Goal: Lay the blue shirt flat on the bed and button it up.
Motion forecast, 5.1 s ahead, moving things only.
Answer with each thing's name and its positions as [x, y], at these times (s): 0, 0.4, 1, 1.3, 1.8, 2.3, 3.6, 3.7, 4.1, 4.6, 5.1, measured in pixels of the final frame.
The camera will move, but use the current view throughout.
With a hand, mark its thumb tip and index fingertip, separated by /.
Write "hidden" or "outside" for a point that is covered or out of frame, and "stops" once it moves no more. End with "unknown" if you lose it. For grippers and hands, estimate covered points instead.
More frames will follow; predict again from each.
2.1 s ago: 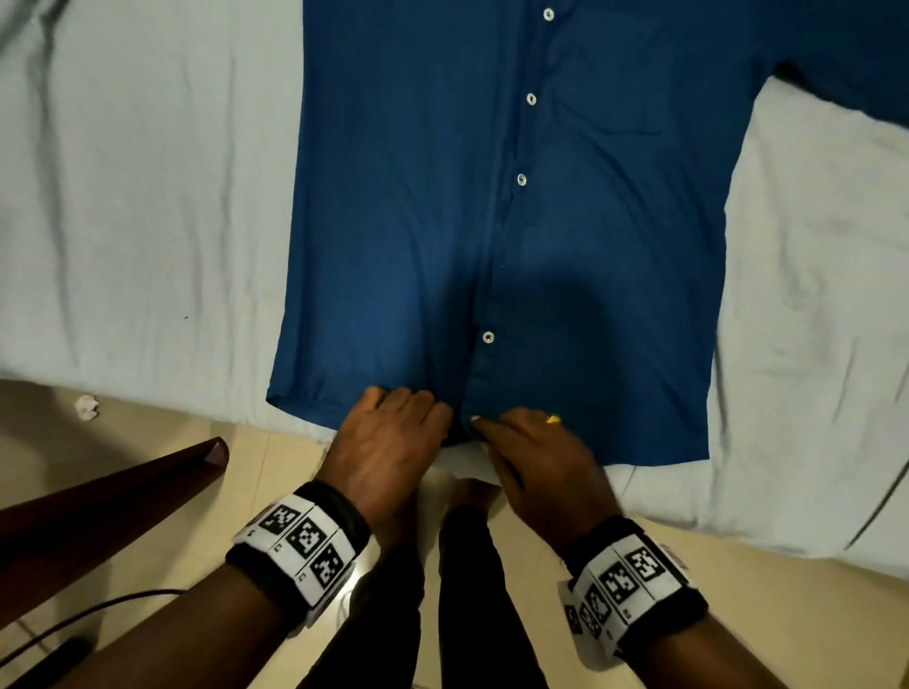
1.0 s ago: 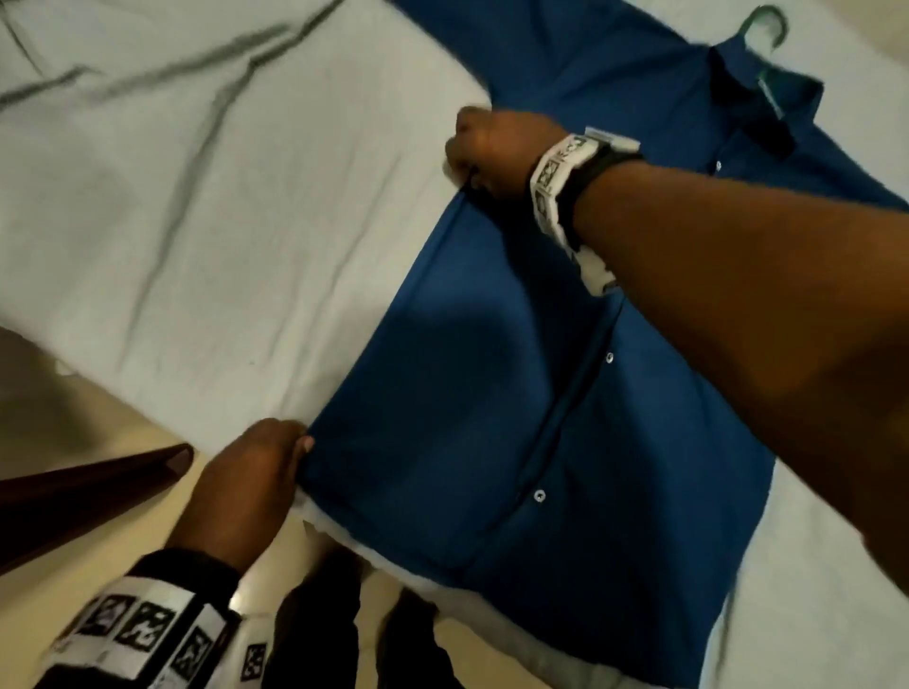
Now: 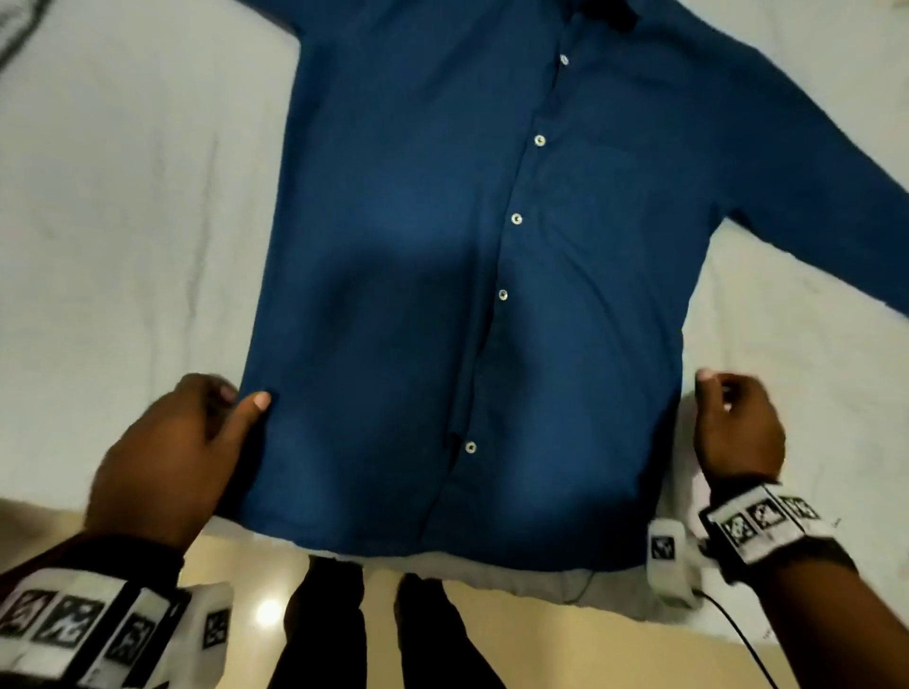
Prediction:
blue button-up shirt: [504, 256] [497, 251] [499, 260] [493, 259] [491, 253] [489, 249] [478, 278] [481, 277] stops
left hand: [263, 389]/[231, 408] [240, 381]/[223, 403] [226, 491]/[214, 502] [209, 502]/[201, 530] [481, 391]/[488, 384] [487, 437]/[479, 405] [460, 554]/[455, 527] [460, 546]/[455, 523] [441, 544]/[452, 520] [447, 547]/[439, 531] [424, 503]/[417, 452]
right hand: [704, 365]/[700, 387] [676, 425]/[677, 440] [648, 552]/[666, 562] [641, 561]/[659, 563] [516, 472]/[526, 481] [500, 433]/[510, 426] [636, 570]/[647, 537] [651, 563]/[648, 536] [662, 565]/[666, 563] [667, 575]/[660, 549] [642, 529]/[644, 504]

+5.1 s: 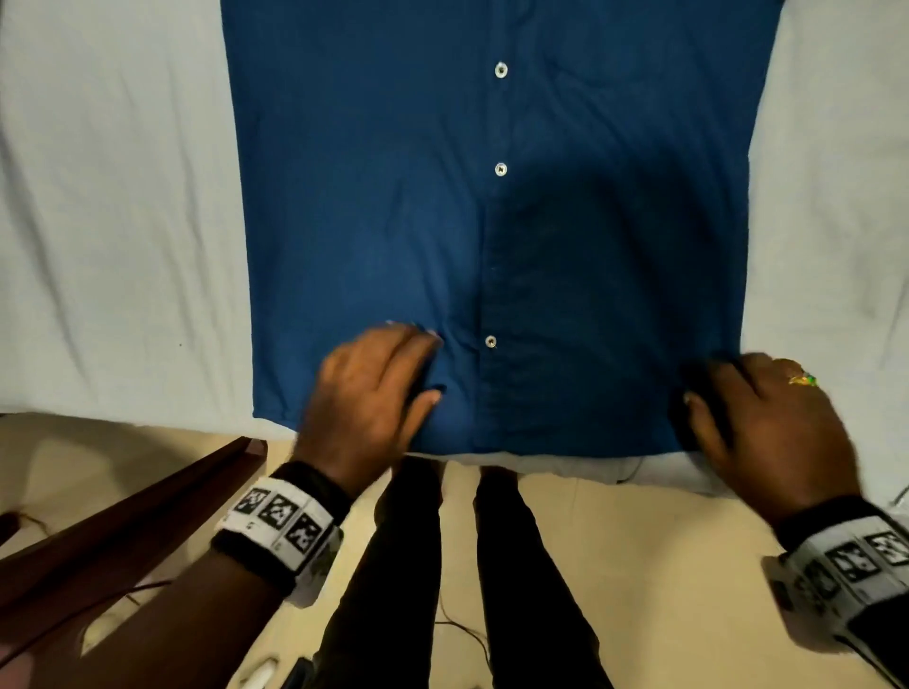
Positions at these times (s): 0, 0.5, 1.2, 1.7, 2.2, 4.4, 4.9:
blue button-up shirt: [497, 156] [498, 188] [498, 191] [510, 102] [510, 102] hidden hidden
left hand: [437, 387]/[426, 341] [457, 435]/[453, 415] [451, 422]/[451, 422] [295, 370]/[266, 321] outside unknown
right hand: [695, 393]/[702, 370] [562, 438]/[571, 401] [506, 427]/[497, 396] [475, 453]/[457, 365] [320, 139]/[331, 139] unknown

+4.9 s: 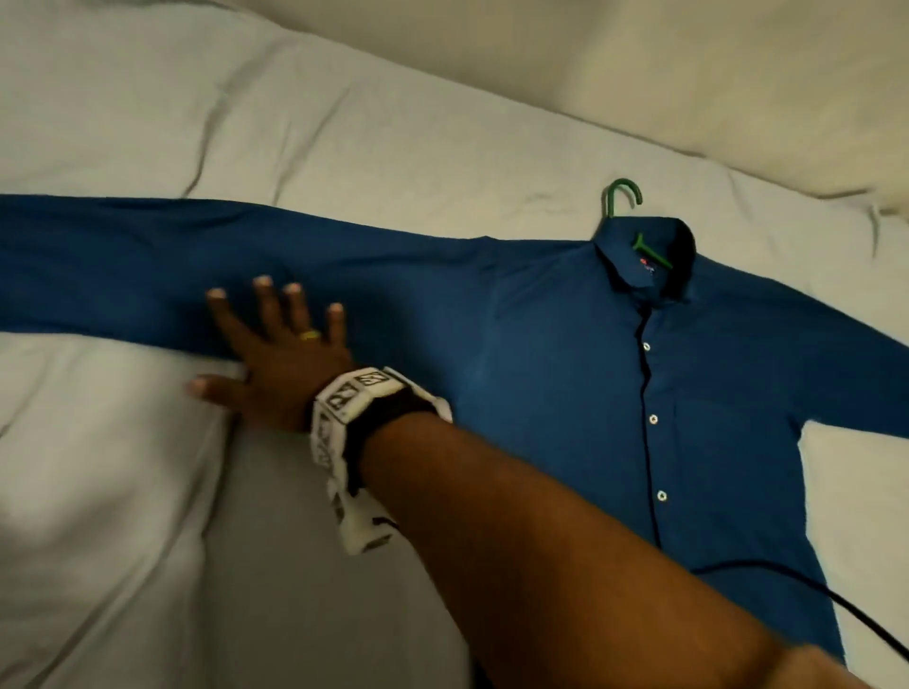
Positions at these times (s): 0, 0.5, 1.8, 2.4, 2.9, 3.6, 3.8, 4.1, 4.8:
right hand: [187, 395]/[211, 304] [536, 451]/[529, 375] outside outside/[801, 682] [769, 685]/[795, 619] [686, 569]/[689, 504] [800, 544]/[827, 513] [688, 457]/[693, 398] [770, 356]/[780, 317]

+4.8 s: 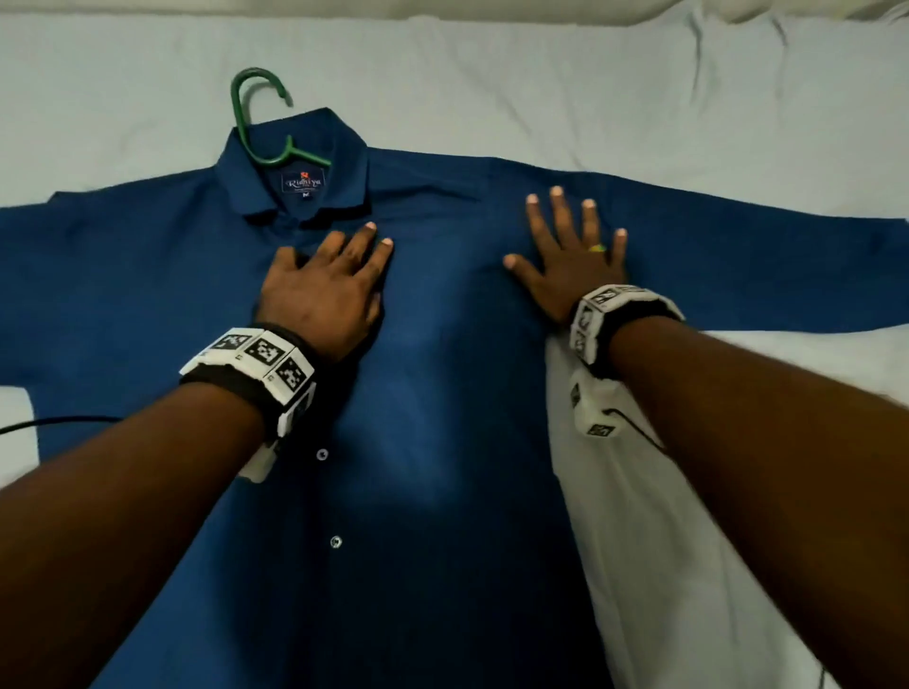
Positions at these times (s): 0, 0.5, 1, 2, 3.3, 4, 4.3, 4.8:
blue button-up shirt: [341, 455] [341, 455] [341, 455] [341, 455] [328, 478] [328, 480] [334, 488] [304, 457]
left hand: [374, 292]/[377, 240] [572, 308]/[550, 215] [606, 326]/[586, 206] [604, 326]/[597, 205] outside outside [384, 547]/[335, 461] [234, 458]/[176, 396]
right hand: [507, 259]/[527, 204] [702, 274]/[731, 226] [785, 281]/[809, 228] [694, 283]/[710, 222] [534, 367]/[560, 386] [560, 334]/[572, 316] [413, 429]/[403, 357] [340, 126]/[340, 134]

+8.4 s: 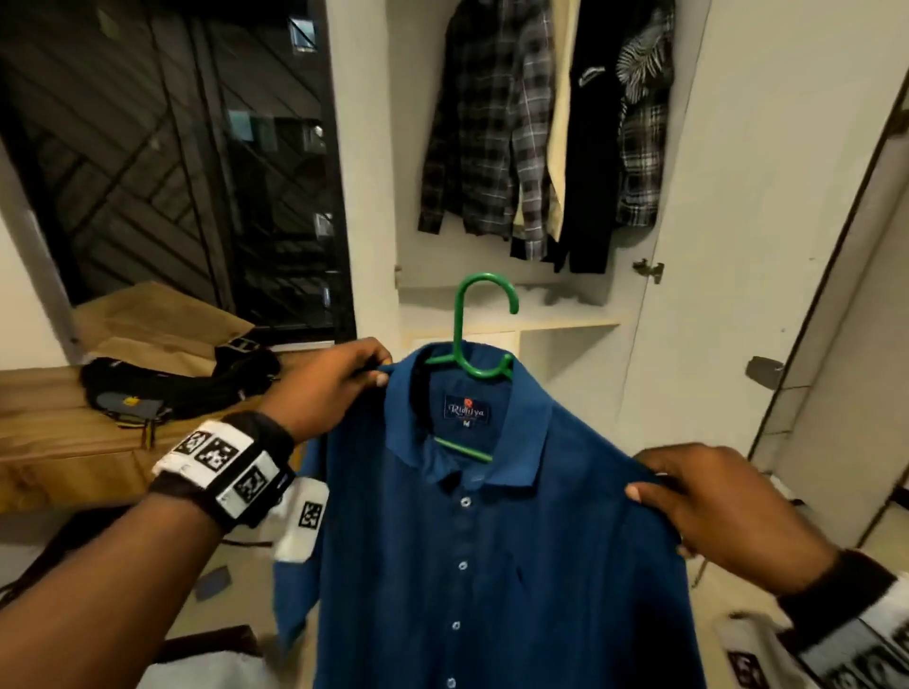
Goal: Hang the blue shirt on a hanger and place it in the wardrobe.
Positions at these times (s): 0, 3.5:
blue button-up shirt: [476, 582] [480, 118]
green plastic hanger: [466, 364] [493, 17]
left hand: [386, 377]/[385, 376] [482, 162]/[466, 132]
right hand: [630, 484]/[637, 502] [504, 13]/[510, 15]

